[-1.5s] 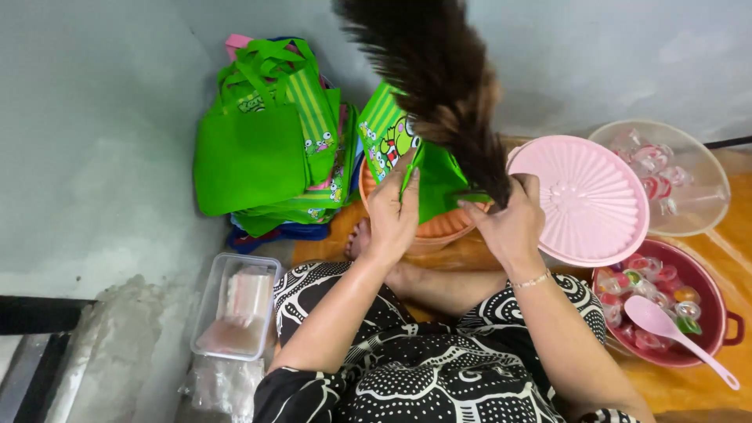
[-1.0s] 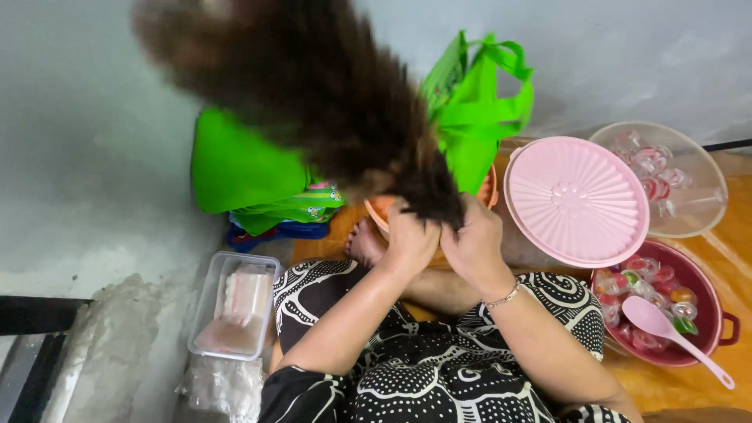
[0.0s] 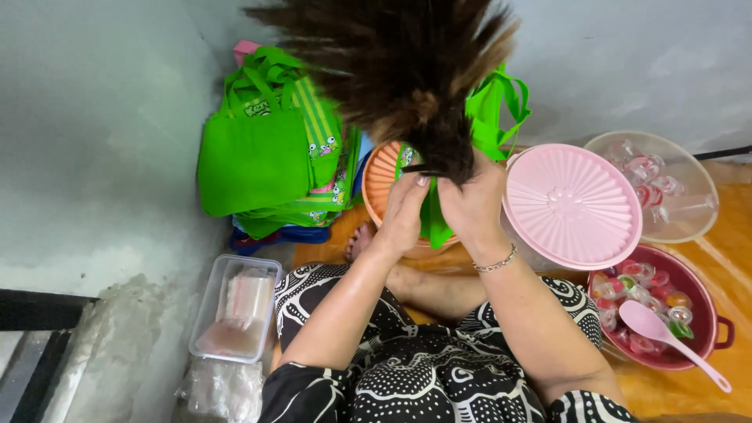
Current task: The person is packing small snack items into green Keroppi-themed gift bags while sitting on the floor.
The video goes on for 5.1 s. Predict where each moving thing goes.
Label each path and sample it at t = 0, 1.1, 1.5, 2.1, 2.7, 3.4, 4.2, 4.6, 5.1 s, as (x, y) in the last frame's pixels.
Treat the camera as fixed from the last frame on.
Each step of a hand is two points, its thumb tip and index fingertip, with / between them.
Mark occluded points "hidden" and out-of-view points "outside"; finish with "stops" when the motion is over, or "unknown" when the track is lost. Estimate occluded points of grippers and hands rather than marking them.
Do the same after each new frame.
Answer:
brown feather duster: (417, 88) (282, 122) (503, 160) (452, 157) (406, 170) (488, 191) (479, 205) (481, 206) (570, 225)
green Keroppi gift bag: (479, 132) (453, 151) (445, 152) (405, 149) (442, 140) (418, 154) (417, 156) (420, 154) (471, 172)
left hand: (426, 176)/(444, 171) (436, 182)/(434, 172) (451, 182)/(429, 160) (391, 164)/(394, 159) (391, 160)/(380, 159) (381, 167)/(370, 169) (394, 159)/(399, 175) (423, 166)/(421, 158) (405, 132)/(407, 120)
right hand: (444, 171)/(449, 170) (414, 241)/(405, 222) (488, 244)/(476, 248) (464, 254)/(463, 222) (449, 273)/(447, 240) (491, 249)/(495, 221) (504, 291)/(502, 257) (512, 299)/(509, 264) (585, 309)/(588, 274)

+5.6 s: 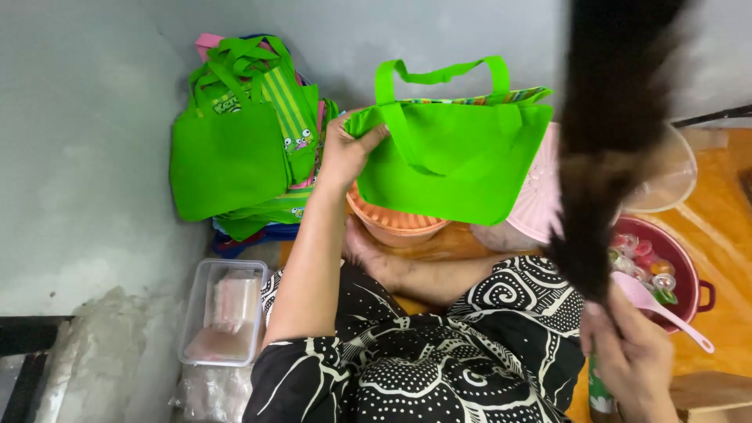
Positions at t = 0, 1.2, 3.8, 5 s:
brown feather duster: (605, 159) (490, 190) (455, 163) (416, 155)
green Keroppi gift bag: (452, 159) (406, 163) (385, 153) (398, 138)
left hand: (391, 126)/(392, 117) (392, 53)/(391, 67) (341, 130)/(331, 149) (354, 137)/(348, 155)
right hand: (594, 311)/(596, 270) (547, 318)/(554, 288) (489, 255)/(487, 221) (465, 265)/(463, 232)

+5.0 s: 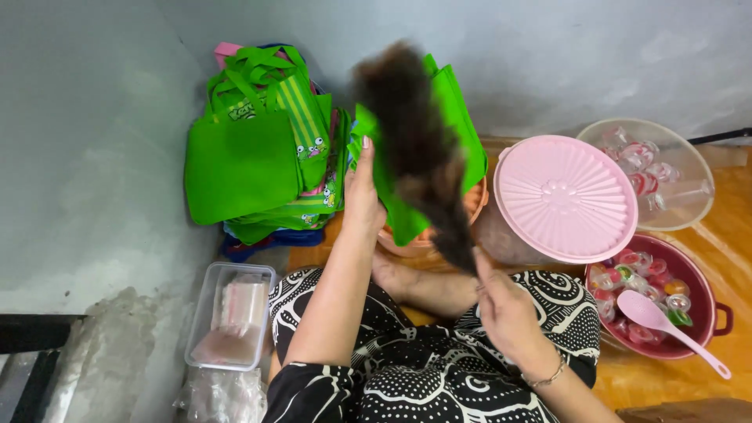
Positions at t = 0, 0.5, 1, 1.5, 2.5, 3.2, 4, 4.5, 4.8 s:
brown feather duster: (429, 170) (395, 177) (425, 180) (481, 192) (587, 172) outside outside outside (508, 203)
green Keroppi gift bag: (411, 153) (432, 143) (426, 142) (401, 154) (428, 168) (396, 191) (436, 209) (431, 212) (362, 231)
left hand: (368, 151)/(361, 167) (356, 151)/(358, 139) (361, 161)/(348, 164) (374, 159)/(370, 152) (366, 144)/(366, 135) (320, 184)/(301, 171) (359, 201)/(347, 188) (352, 212)/(338, 198) (250, 250)/(222, 235)
right hand: (476, 281)/(475, 248) (458, 271)/(450, 240) (474, 280)/(470, 248) (502, 285)/(500, 250) (579, 290)/(590, 256) (690, 336)/(698, 328) (694, 353)/(716, 350) (692, 307)/(721, 293) (547, 315)/(549, 282)

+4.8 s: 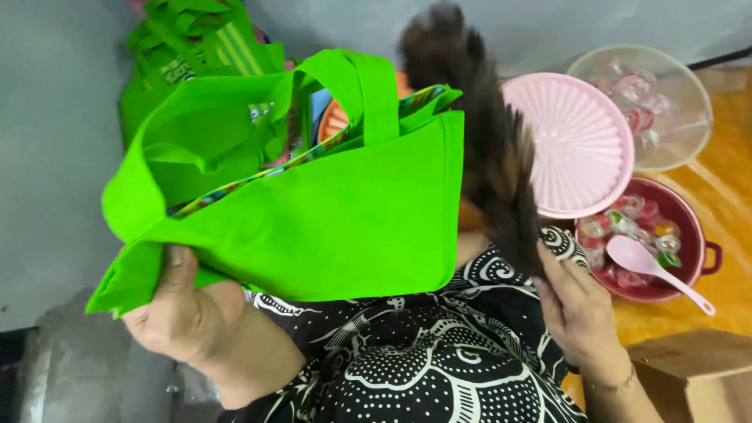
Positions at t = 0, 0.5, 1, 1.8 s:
green Keroppi gift bag: (323, 211) (333, 302) (544, 271) (611, 306)
left hand: (184, 252)/(145, 238) (173, 307)/(153, 282) (431, 194)/(437, 175) (580, 228)/(596, 207)
right hand: (538, 280)/(540, 246) (484, 307)/(481, 281) (658, 314)/(620, 261) (667, 329)/(705, 339)

